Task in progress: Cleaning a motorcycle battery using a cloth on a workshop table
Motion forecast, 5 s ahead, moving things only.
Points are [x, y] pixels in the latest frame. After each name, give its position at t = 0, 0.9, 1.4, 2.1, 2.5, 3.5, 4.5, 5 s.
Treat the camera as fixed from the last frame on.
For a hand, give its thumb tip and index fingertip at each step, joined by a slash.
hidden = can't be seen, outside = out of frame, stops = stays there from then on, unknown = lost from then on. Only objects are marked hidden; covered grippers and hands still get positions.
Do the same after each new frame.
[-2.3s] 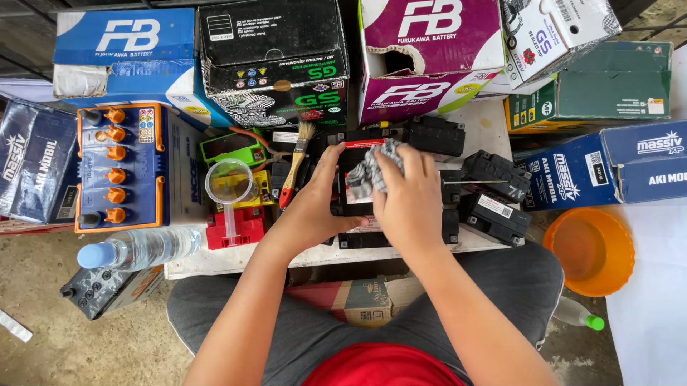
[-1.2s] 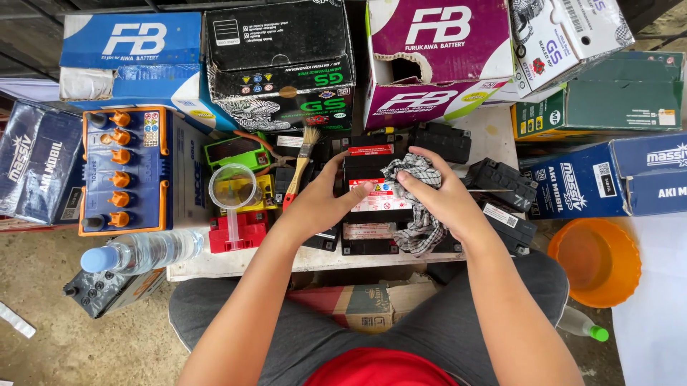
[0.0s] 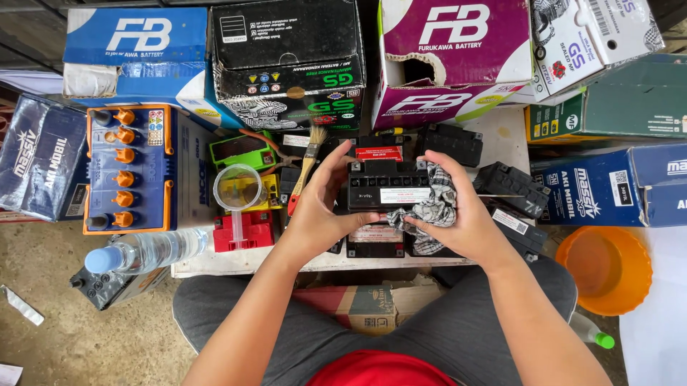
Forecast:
grey checkered cloth: [432, 206] [475, 185] [351, 187] [360, 192] [396, 184] [373, 158] [384, 167] [417, 170]
black motorcycle battery with red and white labels: [389, 187] [384, 193] [362, 197] [366, 195] [378, 192] stops
left hand: [380, 221]/[347, 143] [343, 215]/[330, 170] [349, 212]/[321, 169] [345, 211]/[327, 168] [347, 209]/[340, 173] [351, 208]/[345, 176] stops
right hand: [413, 220]/[429, 152] [471, 172]/[509, 151] [346, 195]/[349, 177] [349, 205]/[351, 193] [396, 180]/[389, 155] [410, 132]/[413, 95] [389, 182]/[381, 159] [414, 185]/[405, 164]

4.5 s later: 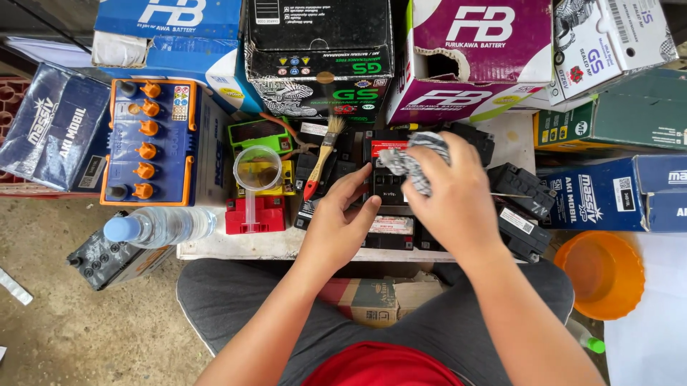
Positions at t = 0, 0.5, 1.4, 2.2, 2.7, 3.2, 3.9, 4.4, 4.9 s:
grey checkered cloth: [413, 159] [446, 164] [425, 164] [384, 162] [443, 165] [391, 165] [369, 169] [379, 162] [367, 185]
left hand: [376, 199]/[369, 168] [376, 199]/[368, 168] [376, 199]/[368, 167] [373, 199]/[368, 167] [375, 198]/[369, 168] [376, 199]/[369, 169] [350, 194]/[315, 152] [387, 176]/[372, 142] [353, 190]/[360, 152]
right hand: [417, 174]/[412, 150] [441, 179]/[436, 157] [422, 180]/[419, 158] [384, 180]/[382, 153] [445, 185]/[435, 159] [396, 188]/[383, 162] [361, 202]/[376, 129] [415, 143]/[415, 105] [410, 128]/[418, 109]

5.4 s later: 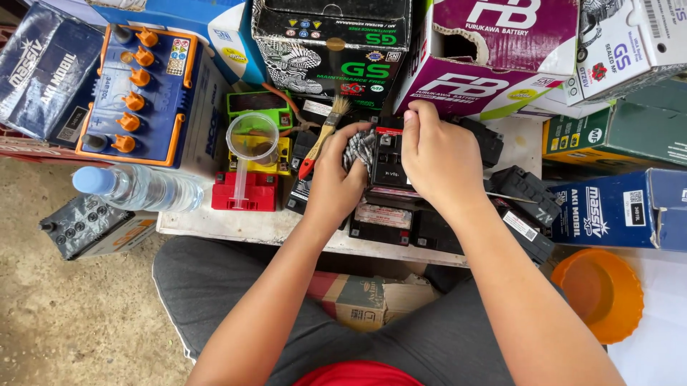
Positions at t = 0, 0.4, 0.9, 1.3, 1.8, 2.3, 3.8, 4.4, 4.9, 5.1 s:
grey checkered cloth: [361, 152] [365, 142] [358, 167] [359, 153] [359, 147] [373, 143] [417, 144] [430, 137] [438, 138] [424, 133]
black motorcycle battery with red and white labels: [401, 172] [402, 164] [402, 166] [406, 166] [411, 164] [410, 164] [428, 161] stops
left hand: [359, 158]/[366, 124] [365, 135]/[366, 110] [349, 176]/[355, 136] [354, 162]/[361, 124] [354, 152]/[359, 116] [363, 132]/[364, 107] [409, 171]/[434, 125] [416, 160]/[447, 101] [485, 166]/[515, 123] [409, 154]/[441, 95]
right hand: [408, 116]/[412, 110] [413, 117]/[412, 113] [413, 118]/[411, 115] [413, 121]/[412, 118] [435, 118]/[419, 110] [443, 113]/[423, 119] [517, 138]/[453, 115] [488, 172]/[439, 134] [480, 175]/[439, 135] [479, 171]/[438, 134]

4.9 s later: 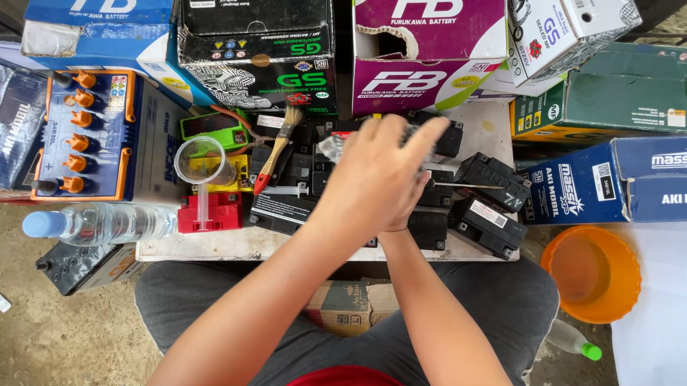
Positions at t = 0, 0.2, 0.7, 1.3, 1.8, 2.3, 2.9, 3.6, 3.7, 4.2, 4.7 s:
grey checkered cloth: [370, 145] [357, 141] [393, 145] [386, 146] [341, 149] [378, 167] [385, 164] [390, 159] [375, 161] [374, 142] [376, 120]
left hand: [424, 166]/[441, 121] [350, 162]/[365, 102] [415, 169]/[442, 122] [407, 176]/[424, 125] [335, 165]/[343, 118] [417, 176]/[416, 146] [411, 177]/[418, 148] [418, 169]/[412, 144] [392, 172]/[408, 143] [379, 169]/[398, 126] [382, 140]/[396, 109]

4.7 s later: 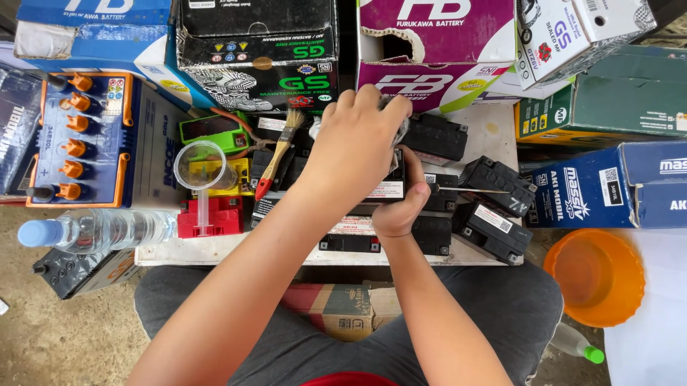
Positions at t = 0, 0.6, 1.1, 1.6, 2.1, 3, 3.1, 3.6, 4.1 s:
grey checkered cloth: [376, 123] [336, 162] [373, 176] [375, 189] [315, 191] [347, 187] [375, 191] [307, 183] [391, 188]
left hand: [382, 143]/[395, 112] [335, 183]/[334, 139] [412, 182]/[404, 154] [398, 196]/[405, 177] [315, 203]/[323, 167] [356, 199]/[360, 173] [394, 196]/[398, 176] [310, 194]/[310, 156] [405, 193]/[421, 170]

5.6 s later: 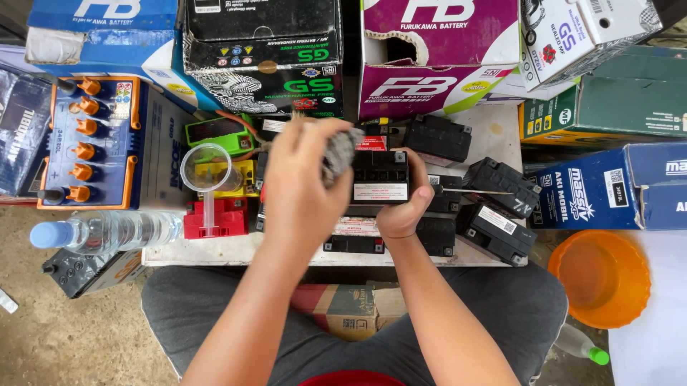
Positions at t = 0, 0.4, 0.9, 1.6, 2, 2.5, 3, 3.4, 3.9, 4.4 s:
grey checkered cloth: [337, 155] [373, 167] [315, 158] [480, 189] [433, 180] [423, 173] [376, 152] [404, 122] [436, 175] [455, 209]
black motorcycle battery with red and white labels: [371, 178] [372, 180] [370, 180] [373, 181] [367, 181] [363, 186] [362, 187] [369, 182] [371, 183] [371, 201]
left hand: [343, 168]/[346, 126] [368, 191]/[384, 146] [320, 172]/[320, 129] [408, 241]/[397, 147] [389, 216]/[390, 149] [372, 231]/[338, 122] [360, 226]/[328, 120] [364, 223]/[334, 116] [388, 221]/[393, 148] [396, 238]/[403, 165]
right hand: [427, 184]/[392, 151] [428, 187]/[392, 154] [424, 177]/[397, 150] [477, 202]/[504, 173] [421, 180]/[433, 165] [403, 183]/[442, 143] [381, 167]/[378, 125] [394, 133]/[399, 100] [419, 169]/[432, 150] [448, 197]/[462, 176]

